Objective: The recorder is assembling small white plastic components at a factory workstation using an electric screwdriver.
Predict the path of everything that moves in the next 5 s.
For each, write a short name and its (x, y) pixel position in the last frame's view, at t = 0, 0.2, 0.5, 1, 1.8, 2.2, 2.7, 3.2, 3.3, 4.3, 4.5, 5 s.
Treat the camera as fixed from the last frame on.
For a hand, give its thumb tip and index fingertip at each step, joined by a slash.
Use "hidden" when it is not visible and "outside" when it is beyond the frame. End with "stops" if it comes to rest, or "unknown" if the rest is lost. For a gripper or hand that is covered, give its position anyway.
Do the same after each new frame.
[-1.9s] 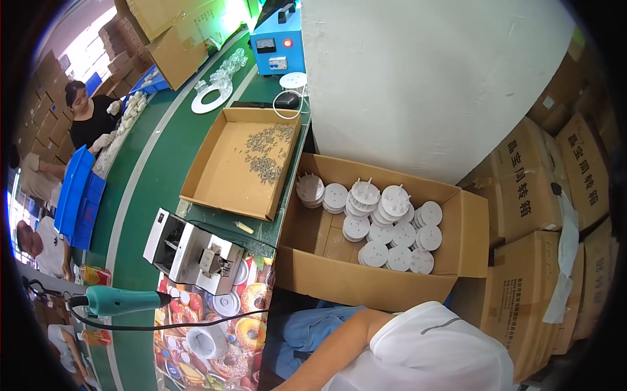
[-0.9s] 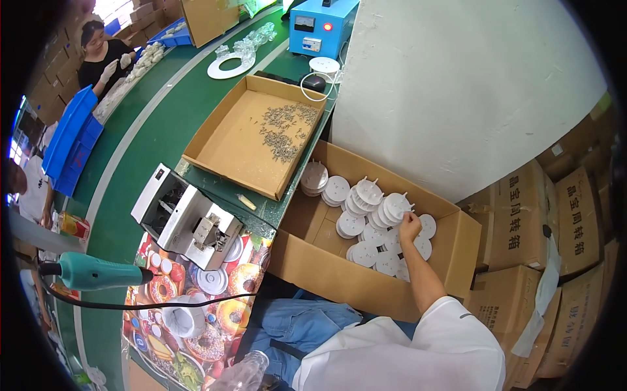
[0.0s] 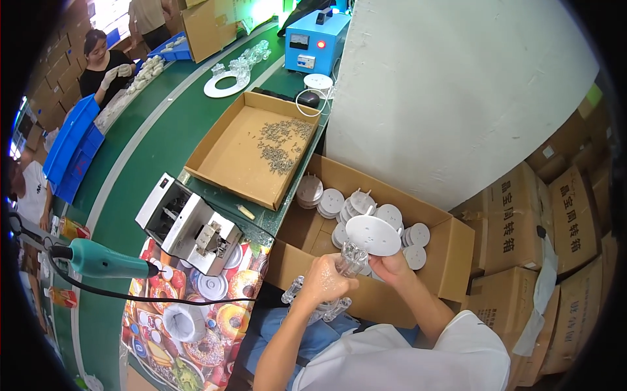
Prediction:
white plastic disc with pegs: (373, 235) (360, 239) (359, 224) (344, 223) (332, 242) (326, 246) (328, 241) (321, 248) (319, 251) outside outside hidden
clear plastic rocket-shaped body: (328, 285) (326, 285) (320, 272) (315, 272) (304, 291) (299, 298) (300, 304) (296, 306) (294, 307) (263, 372) (216, 389) (138, 351)
teal electric screwdriver: (108, 262) (108, 262) (108, 262) (108, 262) (108, 262) (108, 262) (108, 262) (108, 262) (108, 262) (108, 262) (108, 262) (141, 247)
left hand: (352, 281)/(341, 274) (350, 282)/(339, 275) (348, 274)/(336, 266) (336, 264)/(331, 254) (332, 265)/(325, 256) (332, 267)/(324, 259) (335, 266)/(324, 259) (332, 265)/(320, 259) (332, 268)/(319, 259) outside/(211, 375) outside (105, 351)/(97, 353)
right hand: (376, 235)/(370, 229) (370, 238)/(365, 238) (372, 234)/(369, 231) (381, 223)/(369, 227) (371, 237)/(359, 241) (363, 244)/(358, 246) (366, 239)/(362, 239) (360, 240)/(356, 240) (357, 242)/(356, 242) (212, 262)/(198, 241) (134, 263)/(108, 211) (140, 279)/(122, 248)

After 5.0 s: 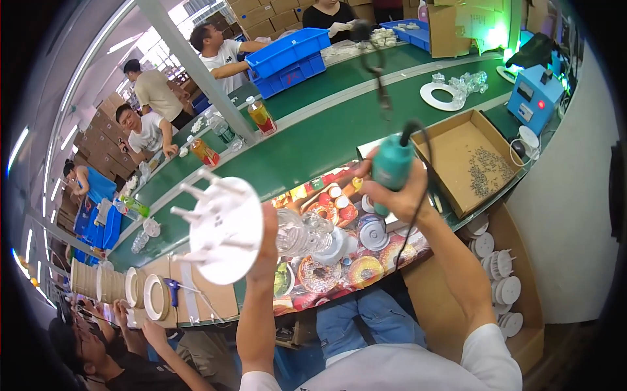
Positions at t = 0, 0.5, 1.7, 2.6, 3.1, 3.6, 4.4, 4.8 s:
white plastic disc with pegs: (225, 230) (278, 226) (308, 209) stops
clear plastic rocket-shaped body: (297, 233) (325, 236) (320, 255) hidden hidden hidden hidden hidden
teal electric screwdriver: (391, 168) (432, 161) (174, 66) (152, 102) (155, 113) (157, 116) (159, 118) (147, 127)
left hand: (261, 211)/(249, 206) (309, 222)/(288, 197) (330, 218)/(317, 183) (321, 217)/(303, 181) (287, 206)/(305, 179) (274, 202)/(306, 177) (270, 200)/(295, 177) (270, 199)/(298, 176)
right hand: (364, 188)/(368, 158) (409, 171)/(418, 140) (118, 22)/(154, 10) (124, 97)/(146, 86) (118, 99)/(136, 76) (118, 100)/(133, 77) (118, 98)/(139, 77) (111, 109)/(130, 84)

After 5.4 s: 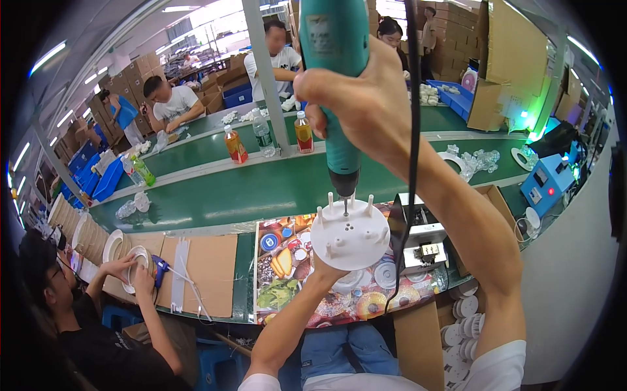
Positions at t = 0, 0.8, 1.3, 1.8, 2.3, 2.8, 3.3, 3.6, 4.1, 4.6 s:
white plastic disc with pegs: (350, 234) (339, 174) (312, 211) (313, 241) (305, 247) (344, 235) (358, 243) stops
clear plastic rocket-shaped body: hidden (343, 244) (341, 253) (355, 263) (350, 268) (364, 268) hidden hidden hidden hidden
teal electric screwdriver: (339, 88) (483, 230) (475, 224) (470, 220) (461, 220) (494, 195) (449, 104) (429, 105) (427, 104) (424, 104)
left hand: (350, 238)/(355, 208) (357, 196)/(355, 187) (345, 224)/(336, 203) (331, 235)/(330, 234) (288, 236)/(316, 219) (307, 250)/(344, 210) (377, 252)/(375, 218) (358, 247)/(360, 218) (344, 237)/(367, 215) (328, 222)/(367, 212)
right hand: (302, 84)/(310, 81) (464, 232)/(478, 204) (455, 228)/(470, 201) (451, 223)/(463, 199) (443, 224)/(454, 204) (481, 191)/(486, 158) (443, 39)/(424, 30) (409, 55)/(407, 50) unknown

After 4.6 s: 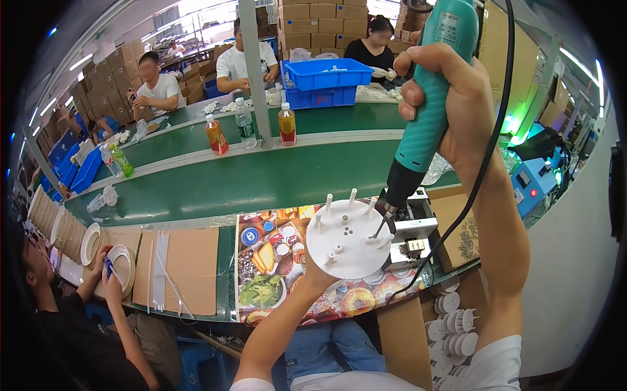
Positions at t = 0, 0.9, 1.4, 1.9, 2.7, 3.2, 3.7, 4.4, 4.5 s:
white plastic disc with pegs: (349, 239) (351, 240) (353, 236) (336, 235) (334, 243) (340, 241) (343, 237) (350, 236) (349, 236)
teal electric screwdriver: (433, 96) (443, 99) (442, 102) (525, 116) (449, 222) (515, 186) (426, 97) (418, 101) (420, 101)
left hand: (315, 215)/(356, 205) (331, 228)/(358, 207) (380, 246)/(382, 217) (362, 243)/(358, 210) (283, 243)/(327, 209) (330, 221)/(334, 195) (345, 227)/(347, 210) (377, 241)/(374, 216) (377, 242)/(373, 217)
right hand: (416, 51)/(415, 54) (436, 52)/(420, 60) (405, 51)/(408, 34) (520, 95)/(504, 43) (430, 225)/(441, 204) (529, 175)/(512, 121) (399, 38)/(376, 3) (392, 67)/(380, 27) (405, 66)/(385, 21)

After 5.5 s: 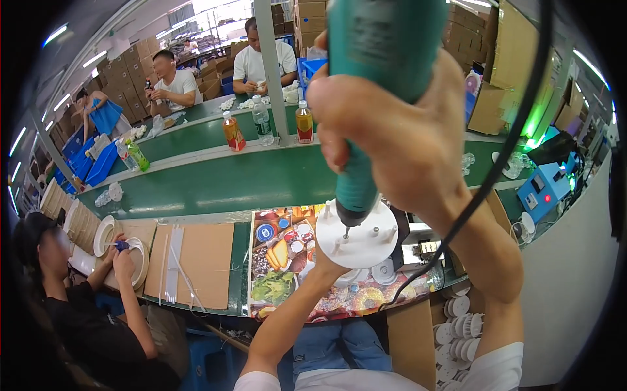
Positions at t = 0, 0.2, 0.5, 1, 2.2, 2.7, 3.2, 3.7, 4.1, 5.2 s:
white plastic disc with pegs: (357, 233) (353, 230) (351, 217) (281, 154) (317, 158) (309, 164) (305, 168) stops
clear plastic rocket-shaped body: hidden (347, 273) (348, 266) (324, 228) (267, 171) (261, 175) stops
teal electric screwdriver: (372, 98) (359, 79) (556, 203) (463, 249) (418, 229) (402, 221) (414, 195) stops
clear plastic rocket-shaped body: (447, 162) (447, 162) (447, 162) (447, 162) (447, 162) (447, 162) (447, 162) (447, 162) (447, 161) (437, 319)
left hand: (377, 243)/(365, 204) (368, 241)/(354, 207) (363, 230)/(347, 203) (314, 166)/(306, 160) (297, 167)/(301, 153) (292, 180)/(294, 157) (263, 218)/(264, 200) (246, 263)/(242, 249) (246, 276)/(244, 268) (387, 347)/(393, 320)
right hand: (317, 108)/(331, 103) (293, 104)/(301, 63) (557, 202)/(558, 143) (441, 256)/(455, 228) (392, 254)/(394, 215) (382, 244)/(384, 201) (444, 179)/(436, 150) (427, 183)/(415, 164) (437, 171)/(438, 155) (462, 306)/(472, 289)

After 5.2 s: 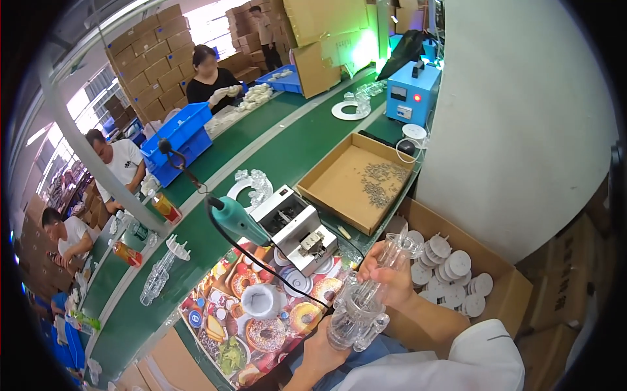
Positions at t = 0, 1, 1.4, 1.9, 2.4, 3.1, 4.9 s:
clear plastic rocket-shaped body: (367, 296) (379, 290) (356, 314) (353, 315) (360, 311) (377, 304) (266, 368)
white plastic disc with pegs: (438, 246) (438, 246) (438, 246) (437, 247) (440, 244) (426, 267) (205, 385)
left hand: (353, 340)/(337, 318) (382, 324)/(367, 299) (366, 314)/(351, 296) (359, 322)/(345, 305) (371, 309)/(360, 299) (409, 287)/(399, 282) (208, 374)/(215, 355)
right hand: (374, 276)/(374, 252) (352, 315)/(369, 275) (381, 331)/(374, 280) (447, 252)/(451, 247) (450, 245)/(449, 243) (452, 255)/(446, 257) (232, 248)/(225, 218)

